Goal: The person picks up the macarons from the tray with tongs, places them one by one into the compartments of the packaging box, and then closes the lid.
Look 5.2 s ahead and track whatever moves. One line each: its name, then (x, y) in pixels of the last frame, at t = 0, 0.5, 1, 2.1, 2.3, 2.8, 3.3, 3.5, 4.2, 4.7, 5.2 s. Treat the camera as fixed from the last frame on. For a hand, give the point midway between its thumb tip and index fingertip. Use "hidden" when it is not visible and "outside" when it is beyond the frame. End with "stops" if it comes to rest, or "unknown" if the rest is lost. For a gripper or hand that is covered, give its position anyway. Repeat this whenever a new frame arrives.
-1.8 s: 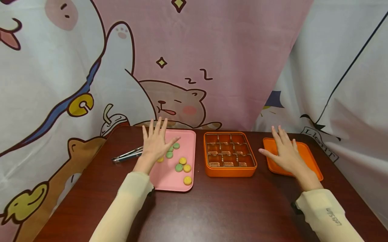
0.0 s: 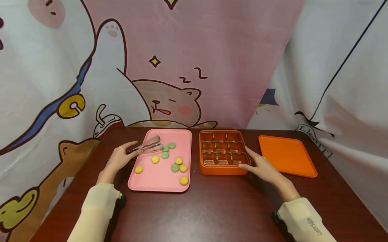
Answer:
metal tongs: (137, 150) (137, 150) (137, 150) (132, 154) (132, 156) (132, 161) (131, 163) (130, 164) (129, 163) (131, 159) (134, 155)
yellow macaron: (155, 160) (155, 160) (155, 160) (155, 160) (155, 160) (155, 160) (154, 156) (154, 156) (154, 156) (154, 151) (157, 145)
left hand: (141, 147) (142, 150) (142, 152) (136, 156) (136, 158) (136, 164) (137, 164) (137, 165) (137, 164) (138, 161) (141, 157)

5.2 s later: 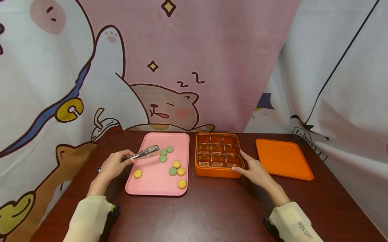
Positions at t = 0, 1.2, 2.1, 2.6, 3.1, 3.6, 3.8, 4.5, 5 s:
metal tongs: (132, 158) (146, 152) (165, 153) (180, 153) (189, 155) (198, 157) (200, 157) (205, 159) (205, 160)
yellow macaron: (155, 149) (169, 143) (188, 147) (204, 149) (214, 152) (223, 154) (225, 154) (230, 156) (231, 159)
left hand: (138, 160) (151, 153) (171, 154) (187, 155) (196, 157) (205, 157) (207, 158) (212, 160) (213, 160)

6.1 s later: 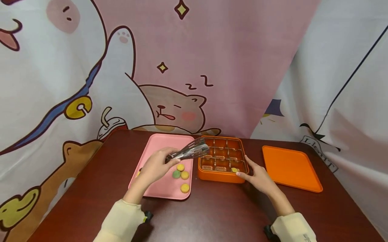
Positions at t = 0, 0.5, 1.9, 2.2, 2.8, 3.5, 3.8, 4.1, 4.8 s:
metal tongs: (179, 155) (148, 161) (140, 167) (140, 166) (139, 163) (145, 157) (147, 156) (151, 155) (163, 152)
green macaron: (167, 161) (167, 161) (165, 161) (165, 161) (165, 154) (169, 146) (172, 145) (176, 144) (187, 142)
left hand: (184, 157) (152, 161) (147, 167) (147, 168) (147, 163) (153, 156) (155, 155) (159, 154) (171, 152)

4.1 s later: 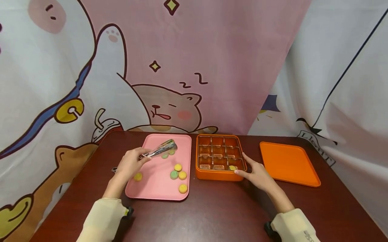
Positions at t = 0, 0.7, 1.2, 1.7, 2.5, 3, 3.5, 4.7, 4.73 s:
metal tongs: (147, 156) (159, 153) (169, 152) (179, 153) (190, 157) (194, 159) (195, 160) stops
green macaron: (172, 144) (184, 142) (194, 144) (203, 145) (215, 150) (219, 153) (220, 156) hidden hidden
left hand: (155, 155) (167, 153) (178, 152) (188, 153) (198, 157) (203, 159) stops

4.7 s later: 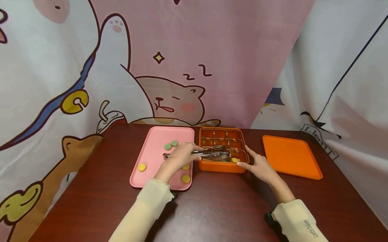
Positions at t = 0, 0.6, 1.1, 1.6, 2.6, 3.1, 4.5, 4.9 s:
metal tongs: (199, 155) (189, 153) (165, 156) (139, 166) (119, 178) (115, 180) (126, 173) (127, 170)
yellow macaron: (142, 167) (142, 167) (142, 167) (142, 167) (142, 167) (142, 167) (151, 162) (152, 158)
left hand: (207, 154) (197, 154) (173, 155) (146, 165) (128, 178) (124, 179) (133, 174) (134, 171)

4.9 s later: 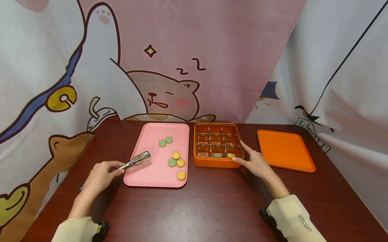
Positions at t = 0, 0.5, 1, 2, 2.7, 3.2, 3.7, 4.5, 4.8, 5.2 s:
metal tongs: (120, 169) (124, 165) (128, 162) (142, 157) (164, 155) (169, 155) (175, 156) (182, 159) (179, 156) (169, 153)
yellow macaron: (146, 157) (150, 152) (153, 150) (167, 146) (188, 147) (194, 147) (200, 151) (207, 155) (204, 162) (204, 162)
left hand: (128, 170) (132, 165) (135, 162) (148, 158) (170, 155) (176, 156) (182, 158) (190, 160) (187, 158) (177, 155)

